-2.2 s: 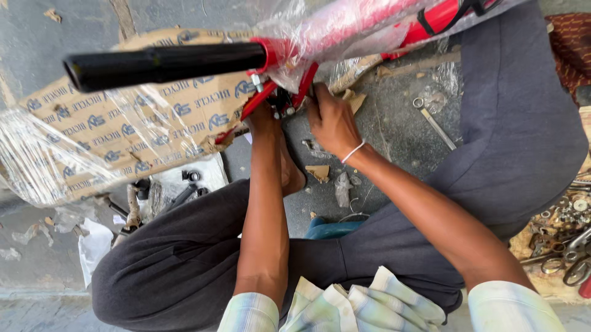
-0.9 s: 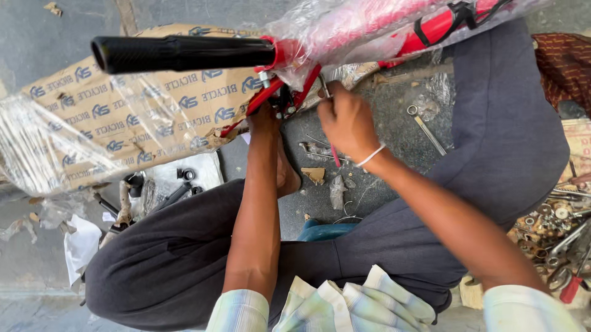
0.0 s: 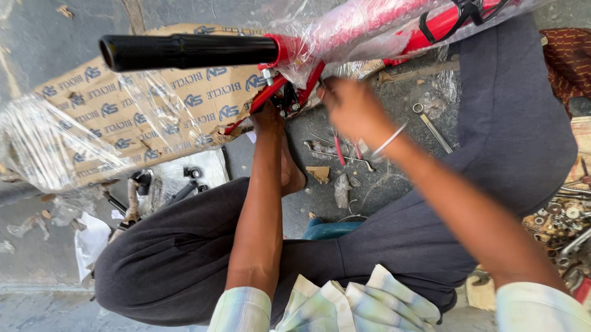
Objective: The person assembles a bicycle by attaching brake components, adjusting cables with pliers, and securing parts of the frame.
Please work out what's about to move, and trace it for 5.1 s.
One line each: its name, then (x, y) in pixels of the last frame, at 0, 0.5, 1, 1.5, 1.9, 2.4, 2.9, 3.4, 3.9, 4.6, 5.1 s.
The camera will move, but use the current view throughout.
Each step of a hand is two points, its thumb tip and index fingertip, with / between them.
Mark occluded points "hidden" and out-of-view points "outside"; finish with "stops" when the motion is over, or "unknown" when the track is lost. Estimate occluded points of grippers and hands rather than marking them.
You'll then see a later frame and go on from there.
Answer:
small metal wrench: (325, 87) (318, 85) (314, 89) (320, 89) (328, 70) (326, 81) (316, 87) (319, 90) (330, 80) (330, 86) (340, 64)
right hand: (318, 80)/(322, 84) (317, 88)/(320, 85) (317, 102)/(316, 93) (323, 101)/(324, 88) (327, 79)/(336, 86) (318, 83)/(323, 84) (317, 94)/(315, 78) (325, 105)/(324, 92) (329, 90)/(335, 86) (332, 99)/(335, 91) (343, 88)/(352, 92)

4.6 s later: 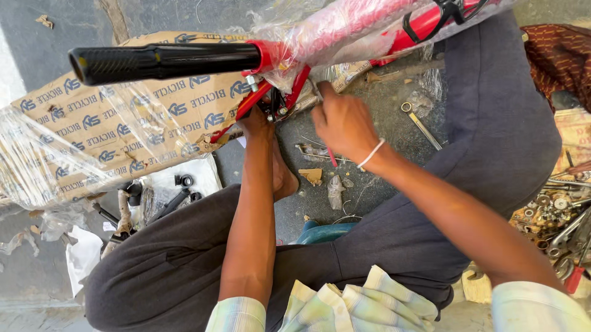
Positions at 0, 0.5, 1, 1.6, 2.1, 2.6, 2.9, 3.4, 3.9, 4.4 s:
small metal wrench: (316, 90) (324, 68) (302, 95) (314, 91) (309, 80) (305, 83) (308, 90) (313, 78) (303, 101) (302, 95)
right hand: (319, 103)/(321, 95) (328, 91)/(338, 95) (305, 102)/(305, 79) (315, 98)/(316, 91) (311, 85)/(318, 90) (304, 87)/(308, 90) (310, 99)/(311, 90) (314, 85)/(320, 87) (303, 98)/(306, 98) (306, 108)/(305, 90)

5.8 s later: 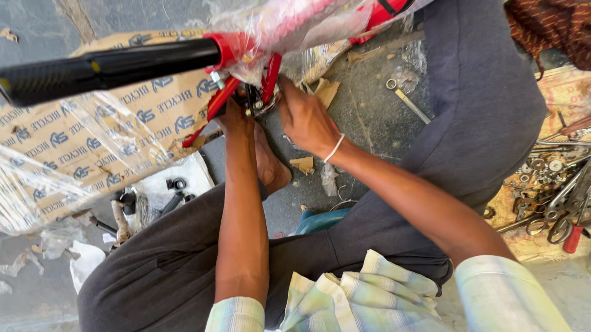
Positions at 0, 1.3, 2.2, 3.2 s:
red-handled pliers: (302, 112) (302, 112) (309, 115) (401, 111)
thin bent metal brake cable guide: (321, 140) (321, 140) (321, 140) (306, 138)
left hand: (223, 81)/(230, 85) (224, 86)/(228, 84) (237, 89)/(236, 88) (240, 90)/(241, 87)
right hand: (285, 96)/(280, 73) (281, 97)/(275, 73) (308, 134)/(319, 121) (348, 154)/(344, 140)

